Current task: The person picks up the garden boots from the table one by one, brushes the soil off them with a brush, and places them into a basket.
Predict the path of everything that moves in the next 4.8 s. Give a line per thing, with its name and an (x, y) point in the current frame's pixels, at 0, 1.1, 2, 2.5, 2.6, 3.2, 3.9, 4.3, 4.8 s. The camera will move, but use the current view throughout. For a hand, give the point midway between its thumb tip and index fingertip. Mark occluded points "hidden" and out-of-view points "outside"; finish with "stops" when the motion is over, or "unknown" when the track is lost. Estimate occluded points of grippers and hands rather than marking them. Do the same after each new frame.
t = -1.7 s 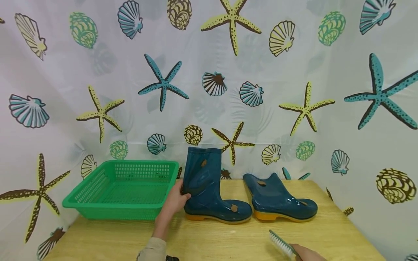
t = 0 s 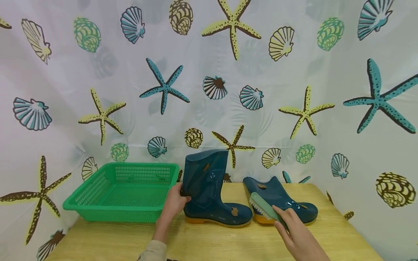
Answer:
pale green scrub brush: (270, 212) (261, 199) (244, 183) (246, 181) (245, 180) (244, 182) (240, 179) (234, 180) (229, 177)
left hand: (192, 188) (191, 189) (191, 190) (193, 188) (192, 187) (191, 181) (188, 179) stops
right hand: (269, 209) (261, 197) (246, 182) (249, 179) (249, 180) (247, 180) (244, 178) (239, 178) (232, 177)

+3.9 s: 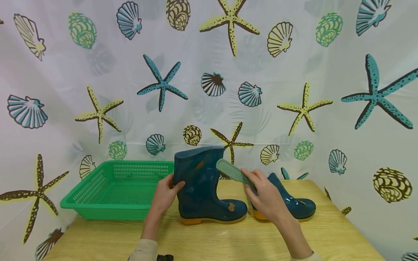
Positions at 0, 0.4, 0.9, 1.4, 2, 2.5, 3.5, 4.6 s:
pale green scrub brush: (239, 176) (233, 177) (228, 174) (228, 172) (228, 172) (226, 173) (221, 177) (220, 177)
right hand: (243, 175) (237, 175) (231, 174) (233, 172) (233, 173) (230, 174) (226, 178) (225, 178)

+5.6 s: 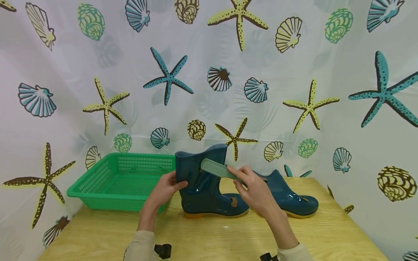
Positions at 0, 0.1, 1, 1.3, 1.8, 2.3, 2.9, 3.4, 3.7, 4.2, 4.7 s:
pale green scrub brush: (225, 172) (225, 172) (227, 171) (225, 175) (227, 177) (229, 179) (229, 179) (229, 171) (230, 172) (236, 173) (242, 174)
right hand: (231, 173) (230, 173) (232, 172) (231, 176) (233, 176) (235, 178) (234, 179) (234, 174) (236, 173) (241, 173) (248, 174)

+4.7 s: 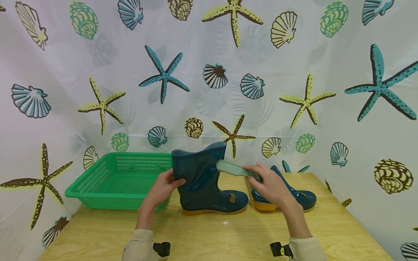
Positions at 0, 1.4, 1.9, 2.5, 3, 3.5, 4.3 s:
pale green scrub brush: (239, 171) (251, 179) (250, 183) (248, 188) (247, 191) stops
right hand: (245, 171) (255, 177) (254, 181) (251, 187) (249, 190) stops

